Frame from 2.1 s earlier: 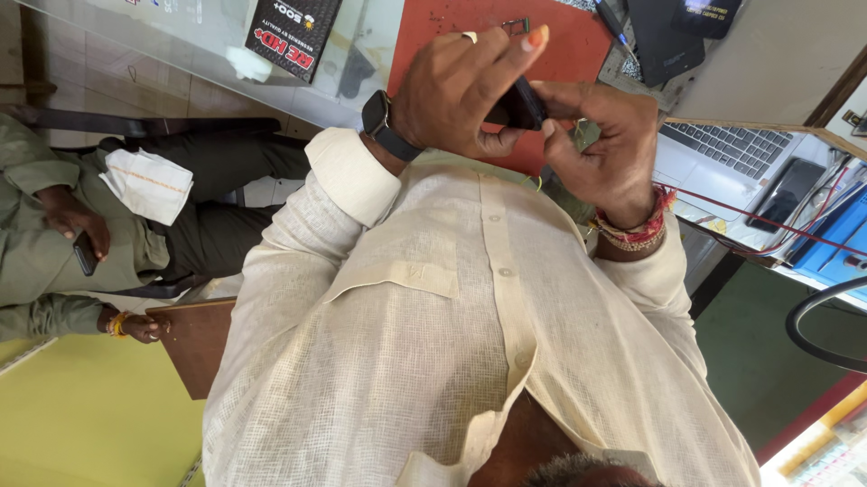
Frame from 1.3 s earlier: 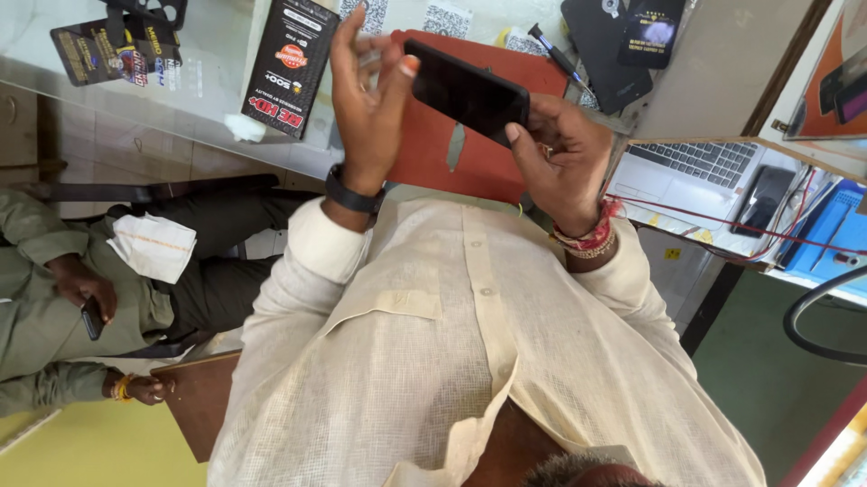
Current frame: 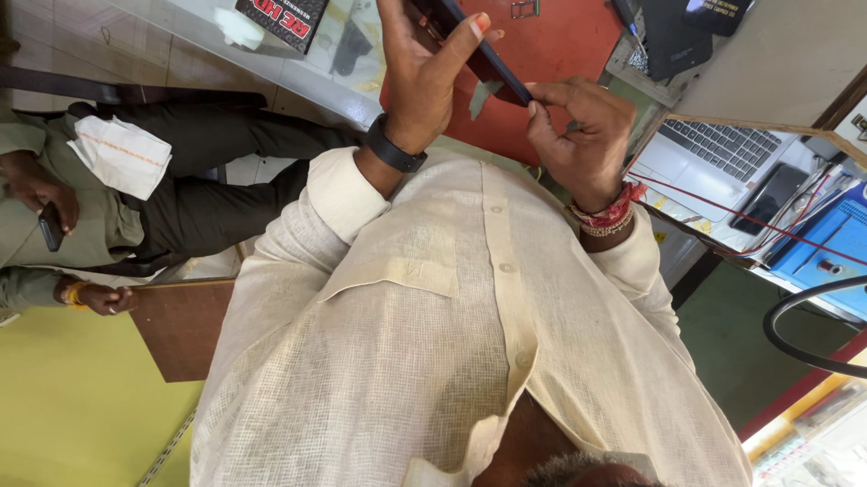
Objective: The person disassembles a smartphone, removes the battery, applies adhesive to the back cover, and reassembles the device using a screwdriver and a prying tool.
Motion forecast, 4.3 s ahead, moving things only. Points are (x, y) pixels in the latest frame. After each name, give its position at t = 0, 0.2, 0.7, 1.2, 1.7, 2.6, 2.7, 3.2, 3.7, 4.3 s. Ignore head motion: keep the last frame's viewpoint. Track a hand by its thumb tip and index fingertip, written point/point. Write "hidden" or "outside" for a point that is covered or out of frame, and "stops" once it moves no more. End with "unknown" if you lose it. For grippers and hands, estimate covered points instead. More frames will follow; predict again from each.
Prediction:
smartphone: (474, 49) (475, 50) (472, 46) (478, 39) (445, 88) (482, 50) (485, 52) (483, 75) (487, 76) (450, 46)
left hand: (478, 23)/outside (477, 29)/outside (462, 31)/outside (499, 55)/outside (466, 105)/(413, 44) (510, 87)/outside (515, 84)/outside (490, 79)/(470, 16) (495, 94)/(494, 32) (396, 11)/outside
right hand: (534, 99)/(531, 87) (534, 98)/(528, 79) (515, 86)/(519, 85) (509, 59)/(512, 43) (469, 109)/(463, 68) (530, 72)/(529, 58) (534, 70)/(536, 60) (531, 97)/(511, 63) (513, 102)/(516, 92) (468, 134)/(480, 92)

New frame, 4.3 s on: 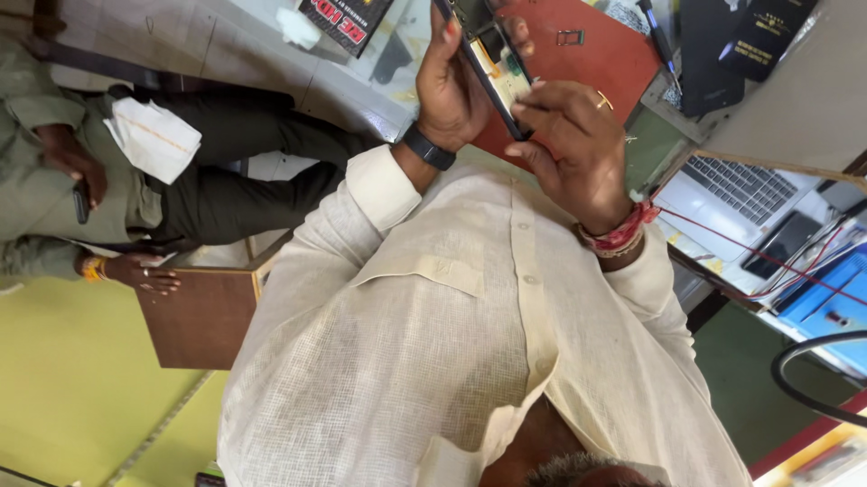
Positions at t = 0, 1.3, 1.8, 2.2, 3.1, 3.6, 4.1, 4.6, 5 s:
smartphone: (493, 65) (487, 78) (495, 74) (493, 73) (495, 71) (496, 74) (498, 76) (497, 79) (479, 81)
black motherboard cover plate: (474, 14) hidden hidden hidden hidden hidden hidden hidden (453, 47)
white phone battery with green tab: (505, 78) (493, 85) (498, 82) (503, 79) hidden hidden hidden hidden (492, 93)
left hand: (445, 27)/outside (450, 32)/(486, 40) (445, 30)/(460, 14) (436, 26)/(469, 8) (466, 29)/outside (461, 36)/(473, 16) (471, 39)/(478, 15) (466, 40)/(482, 18) (418, 57)/(451, 13)
right hand: (501, 149)/(519, 111) (513, 130)/(513, 99) (530, 120)/(531, 110) (526, 127)/(529, 111) (505, 106)/(509, 99) (509, 102)/(511, 102) (509, 103)/(513, 102) (502, 109)/(510, 76) (488, 142)/(529, 56)

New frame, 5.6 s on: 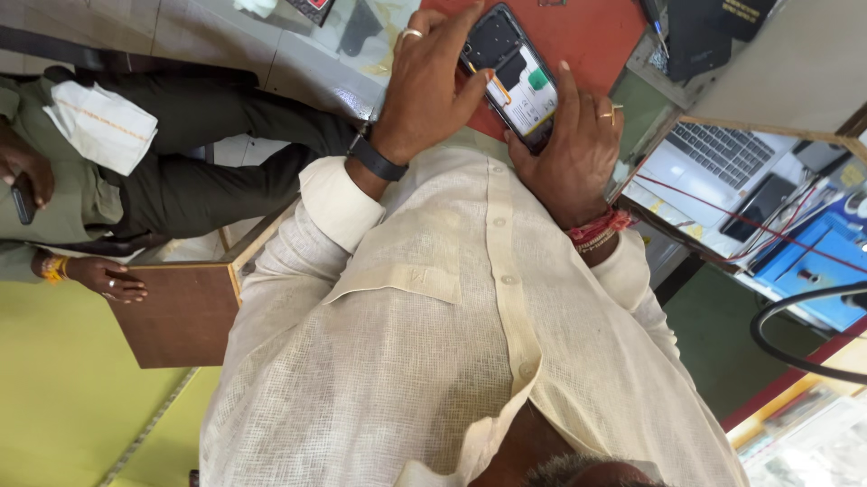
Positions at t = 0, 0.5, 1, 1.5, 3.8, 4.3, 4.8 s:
smartphone: (512, 74) (525, 48) (528, 49) (530, 45) (522, 50) (504, 49) (522, 54)
black motherboard cover plate: (490, 38) (507, 14) (512, 13) (519, 9) (590, 10) (574, 20) (574, 20)
white phone battery with green tab: (526, 93) (534, 70) (540, 69) (539, 70) (530, 69) (512, 70) (526, 77)
left hand: (486, 70)/outside (489, 42)/outside (466, 24)/outside (440, 42)/(468, 17) unknown
right hand: (513, 137)/(568, 63) (511, 122)/(582, 43) (503, 144)/(553, 78) (546, 37)/(541, 18) (570, 46)/(583, 31) (487, 112)/(542, 35) (509, 96)/(578, 33)

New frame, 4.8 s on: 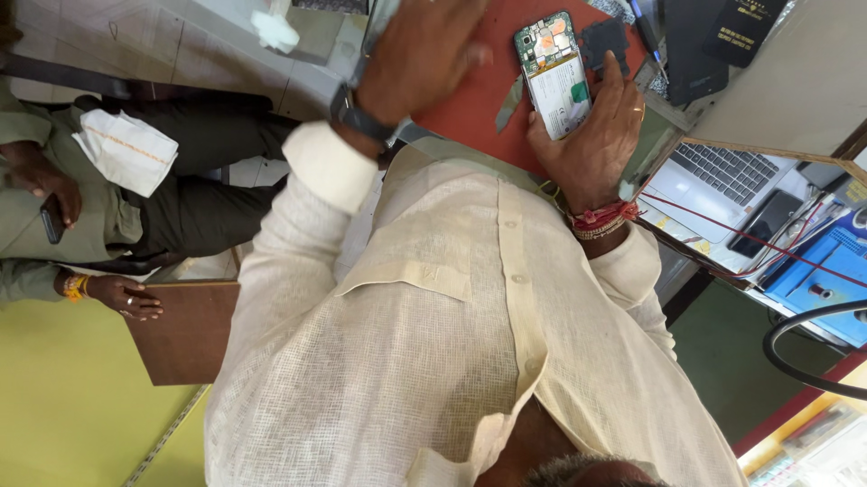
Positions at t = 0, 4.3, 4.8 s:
smartphone: (555, 76) (527, 70) (519, 74)
white phone battery with green tab: (559, 97) (529, 77) (522, 83)
right hand: (541, 115)/(611, 57) (571, 24)/(567, 22) (507, 129)/(559, 78)

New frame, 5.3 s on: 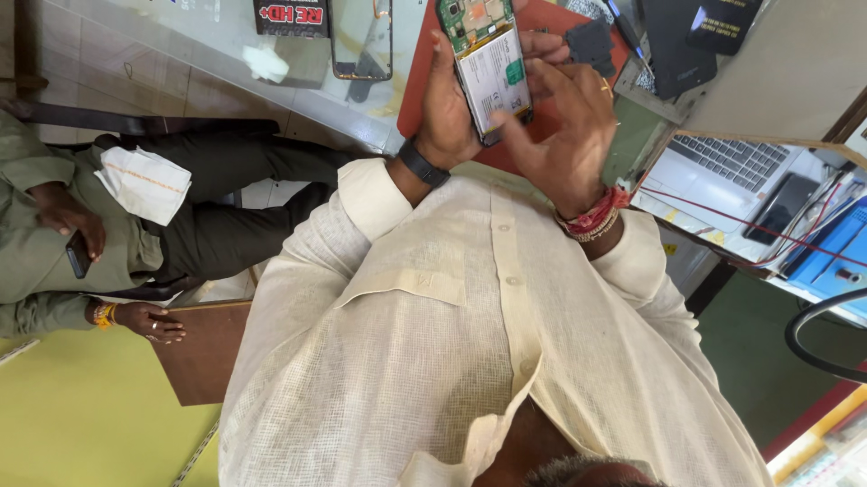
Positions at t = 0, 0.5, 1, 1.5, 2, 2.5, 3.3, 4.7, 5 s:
smartphone: (488, 65) (482, 65) (481, 66) (490, 64) (453, 54) (453, 74) (498, 79) (501, 103) (500, 97)
white phone battery with green tab: (493, 82) (488, 84) (488, 82) (494, 89) (520, 79) (559, 55) (560, 34) stops
left hand: (427, 41)/(525, 15) (423, 49)/(526, 22) (424, 52)/(528, 33) (437, 59)/(508, 27) (398, 35)/(473, 29) (398, 36)/(487, 39) (463, 44)/(529, 18) (495, 52)/(542, 96) (481, 52)/(528, 82)
right hand: (496, 112)/(533, 63) (513, 84)/(526, 67) (507, 84)/(521, 69) (531, 74)/(540, 75) (569, 73)/(577, 84) (596, 40)/(604, 36) (522, 64)/(523, 72) (543, 75)/(531, 74) (525, 95)/(542, 93)

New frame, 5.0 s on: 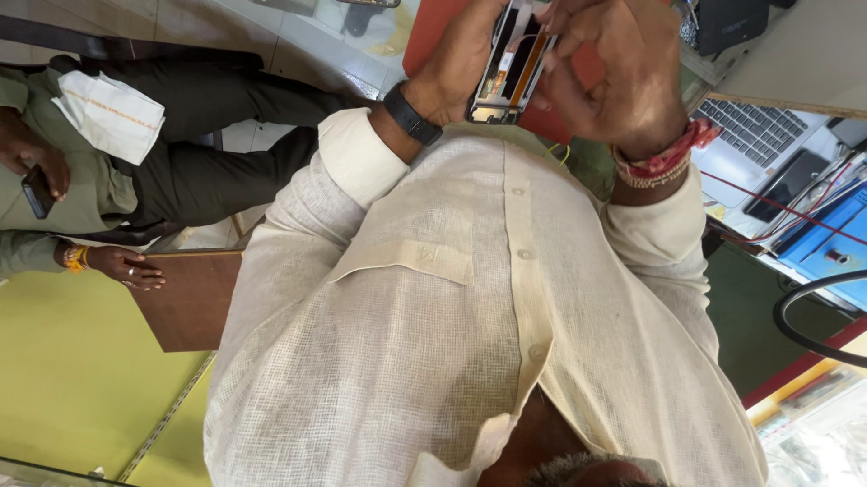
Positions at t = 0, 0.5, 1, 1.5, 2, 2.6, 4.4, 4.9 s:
smartphone: (515, 47) (506, 8) outside outside outside outside hidden hidden
left hand: outside/(548, 33) outside outside outside outside outside unknown
right hand: (549, 47)/(571, 46) (539, 98)/(529, 65) (517, 77)/(543, 41) (563, 59)/(558, 35) (595, 54)/(558, 30) (558, 97)/(564, 66) (524, 156)/(543, 134) (529, 178)/(554, 159)

